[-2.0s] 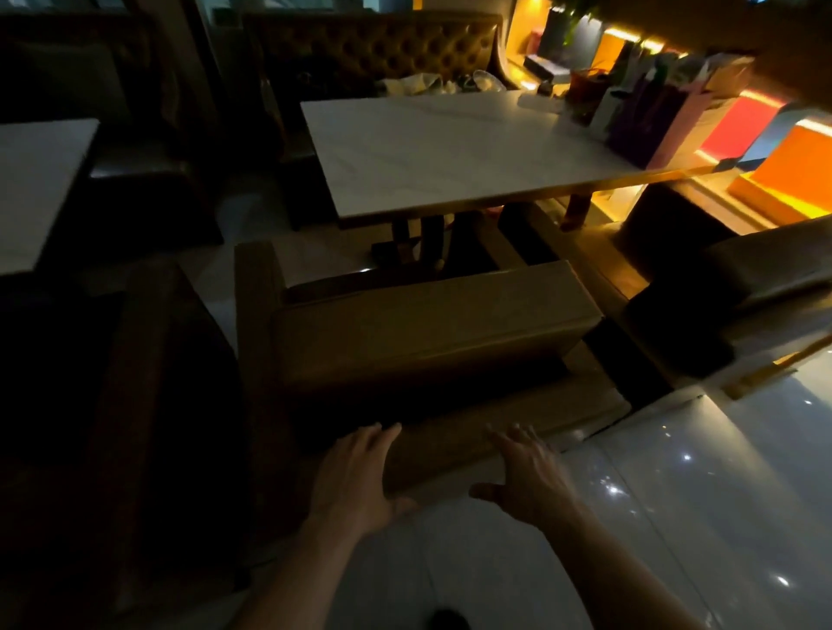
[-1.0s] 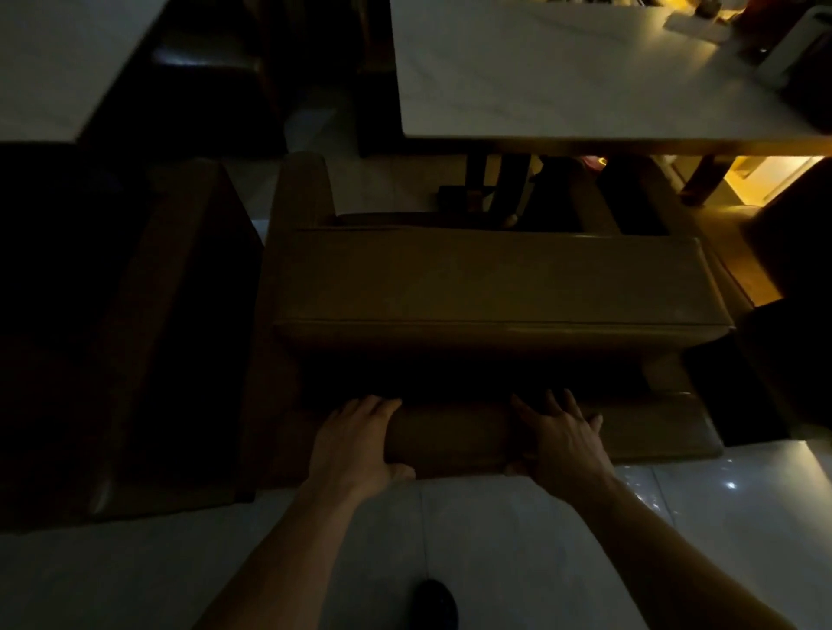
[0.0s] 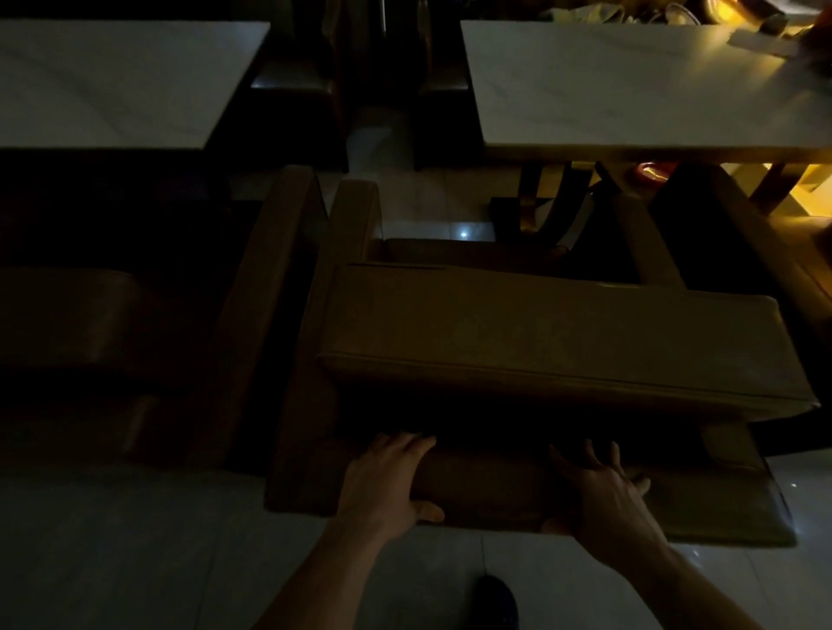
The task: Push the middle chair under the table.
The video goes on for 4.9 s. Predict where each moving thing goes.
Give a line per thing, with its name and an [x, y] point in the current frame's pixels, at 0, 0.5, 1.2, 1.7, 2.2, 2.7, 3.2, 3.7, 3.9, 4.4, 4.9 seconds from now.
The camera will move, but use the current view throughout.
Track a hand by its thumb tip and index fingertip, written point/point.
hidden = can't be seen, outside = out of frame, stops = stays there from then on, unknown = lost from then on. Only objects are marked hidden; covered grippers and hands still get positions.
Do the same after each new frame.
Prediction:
brown leather armchair: [539, 348] [531, 319] [533, 313] [533, 312] [532, 325] [522, 316] [514, 317] [509, 310] [510, 312] [508, 297] [510, 275]
left hand: [447, 507]/[436, 426] [443, 470]/[431, 396] [444, 465]/[430, 392] [444, 463]/[431, 391] [442, 462]/[432, 392] [454, 468]/[440, 396] [531, 510]/[512, 416] [500, 470]/[466, 387] [480, 471]/[447, 394] [476, 460]/[447, 395] [492, 422]/[461, 367]
right hand: [546, 518]/[549, 434] [533, 482]/[540, 404] [529, 476]/[540, 399] [530, 474]/[539, 400] [527, 475]/[537, 399] [552, 479]/[557, 403] [661, 536]/[690, 457] [607, 493]/[626, 403] [599, 487]/[617, 408] [606, 476]/[608, 405] [612, 434]/[613, 364]

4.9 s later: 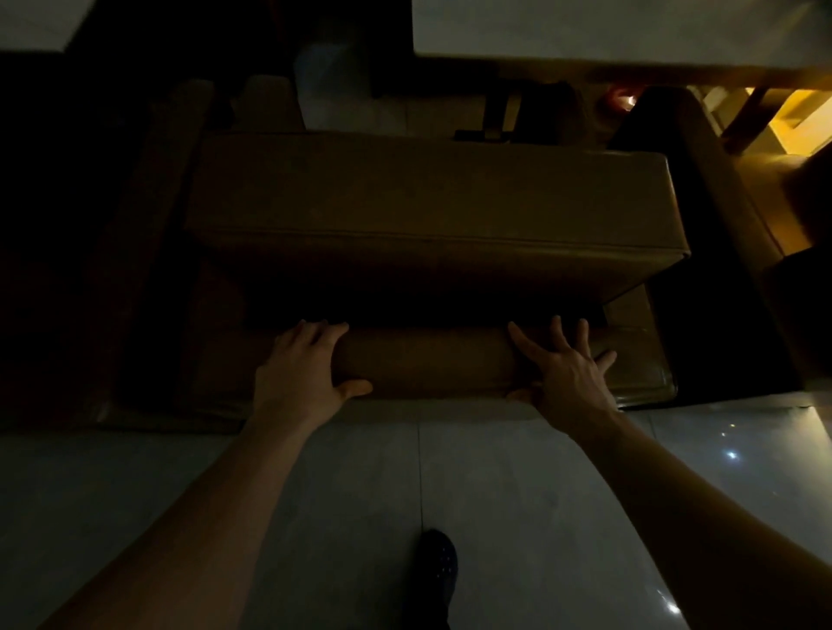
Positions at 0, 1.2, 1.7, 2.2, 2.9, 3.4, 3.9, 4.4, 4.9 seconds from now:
brown leather armchair: [435, 214] [433, 219] [436, 233] [435, 237] [419, 246] stops
left hand: [371, 381]/[343, 319] [365, 379]/[338, 317] [361, 397]/[333, 334] [359, 402]/[332, 337] [382, 400]/[353, 335] [575, 402]/[538, 302] outside outside outside
right hand: [508, 390]/[514, 316] [500, 393]/[511, 321] [499, 410]/[514, 337] [498, 415]/[514, 341] [492, 408]/[501, 346] [677, 407]/[670, 320] outside outside outside

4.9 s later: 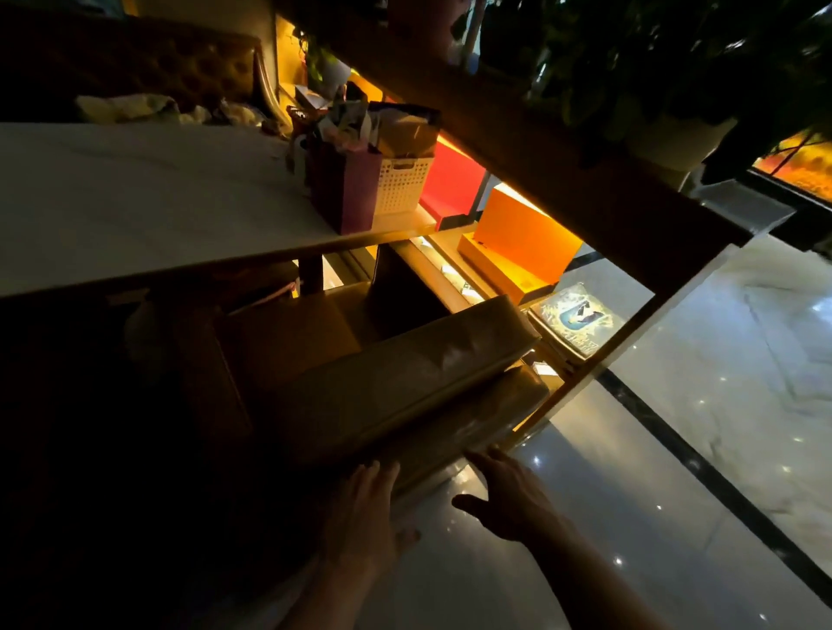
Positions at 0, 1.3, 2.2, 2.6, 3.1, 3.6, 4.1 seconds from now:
brown leather armchair: [390, 383] [397, 374] [389, 465] [369, 437] [356, 409] stops
left hand: [419, 520]/[395, 452] [408, 482]/[370, 453] outside/[339, 619] [357, 597]/[316, 552] [338, 559]/[298, 518] stops
right hand: [450, 496]/[461, 440] [453, 451]/[447, 399] [447, 586]/[440, 515] [420, 553]/[413, 485] [404, 526]/[399, 462] [404, 528]/[402, 469] [403, 525]/[397, 462]

